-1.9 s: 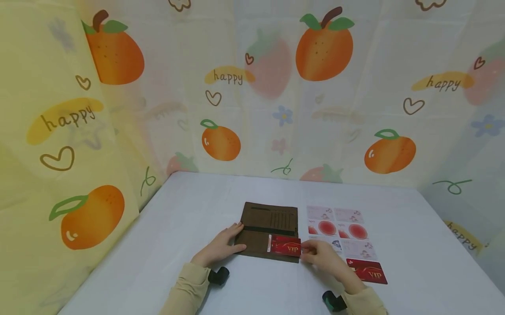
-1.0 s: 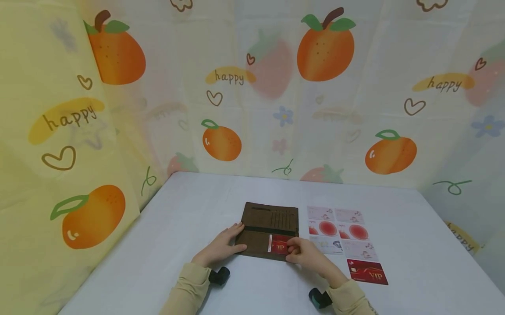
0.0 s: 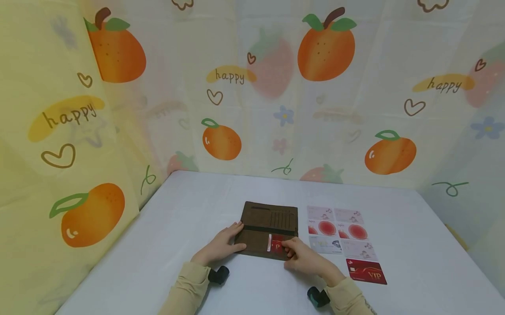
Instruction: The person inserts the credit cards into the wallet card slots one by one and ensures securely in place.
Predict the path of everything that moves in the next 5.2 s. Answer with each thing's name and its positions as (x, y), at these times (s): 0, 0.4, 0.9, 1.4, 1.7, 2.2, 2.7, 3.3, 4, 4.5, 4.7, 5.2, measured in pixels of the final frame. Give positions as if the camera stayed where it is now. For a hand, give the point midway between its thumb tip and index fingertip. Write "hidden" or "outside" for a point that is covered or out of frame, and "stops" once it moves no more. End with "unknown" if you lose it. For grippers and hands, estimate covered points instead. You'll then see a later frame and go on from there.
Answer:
red VIP card: (366, 271) (366, 271) (366, 271) (366, 271) (366, 271) (365, 272) (365, 271) (365, 272) (362, 275) (342, 259) (330, 250) (304, 238)
right hand: (277, 254) (275, 254) (275, 252) (298, 252) (319, 252) (354, 257) (363, 266) (363, 270) (360, 267) (344, 250) (333, 243) (307, 232)

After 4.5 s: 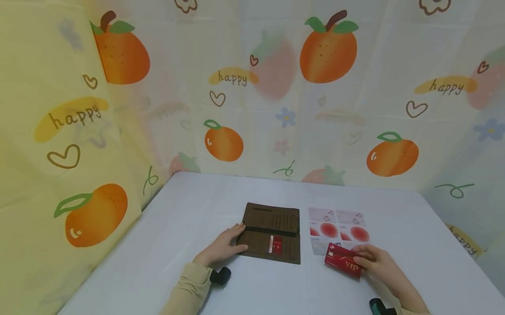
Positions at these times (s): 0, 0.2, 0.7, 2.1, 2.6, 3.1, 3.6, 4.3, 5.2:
red VIP card: (344, 261) (332, 252) (306, 239) (297, 251) (295, 247) (294, 247) (294, 248) (291, 247) (289, 246)
right hand: (346, 252) (335, 245) (309, 234) (299, 244) (297, 239) (294, 240) (303, 246) (297, 252) (291, 254)

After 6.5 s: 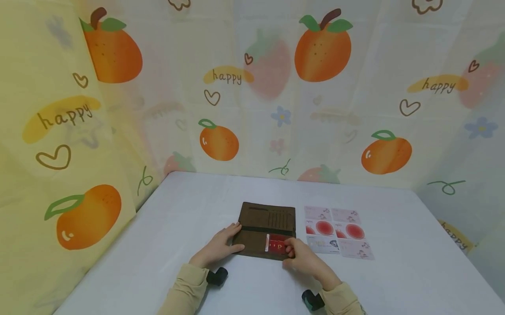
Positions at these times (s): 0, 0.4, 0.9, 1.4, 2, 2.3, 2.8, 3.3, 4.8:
right hand: (278, 253) (276, 254) (275, 253) (277, 253) (310, 247) (323, 240) (327, 241) (325, 244) (325, 246)

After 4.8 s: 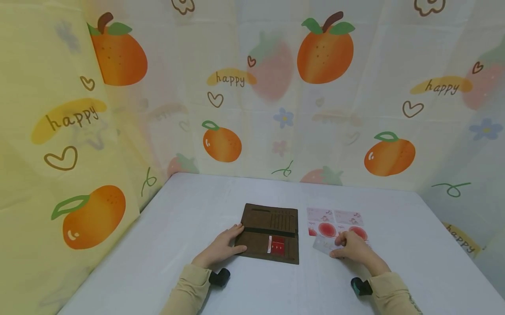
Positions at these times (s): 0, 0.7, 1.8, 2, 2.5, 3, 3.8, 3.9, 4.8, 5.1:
silver-white card: (327, 247) (327, 245) (299, 242) (299, 244) (298, 252) (297, 249) (297, 250) (297, 250) (291, 248) (289, 247)
right hand: (328, 248) (329, 244) (303, 238) (302, 240) (299, 245) (295, 242) (303, 254) (301, 254) (290, 253) (286, 253)

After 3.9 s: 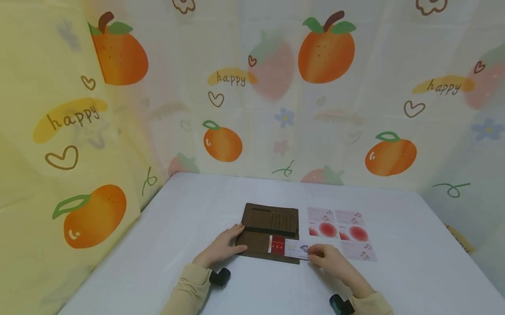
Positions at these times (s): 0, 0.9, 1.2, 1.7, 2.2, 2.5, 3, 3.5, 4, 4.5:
silver-white card: (297, 249) (292, 247) (290, 247) stops
right hand: (301, 254) (291, 252) (287, 252) (281, 254) (281, 256) (283, 255) (292, 257) (337, 252) (362, 246) (365, 245)

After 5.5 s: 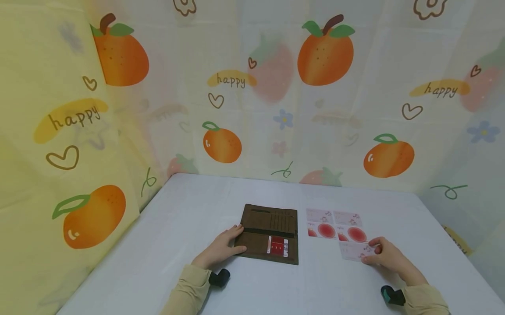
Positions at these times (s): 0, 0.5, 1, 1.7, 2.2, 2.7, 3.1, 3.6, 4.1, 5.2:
pale pink floral card: (357, 252) (356, 251) (338, 240) (303, 222) (288, 220) (283, 224) (283, 224) (281, 222) stops
right hand: (359, 249) (361, 248) (344, 236) (309, 221) (293, 218) (287, 222) (287, 222) (284, 218) (287, 219) (278, 225)

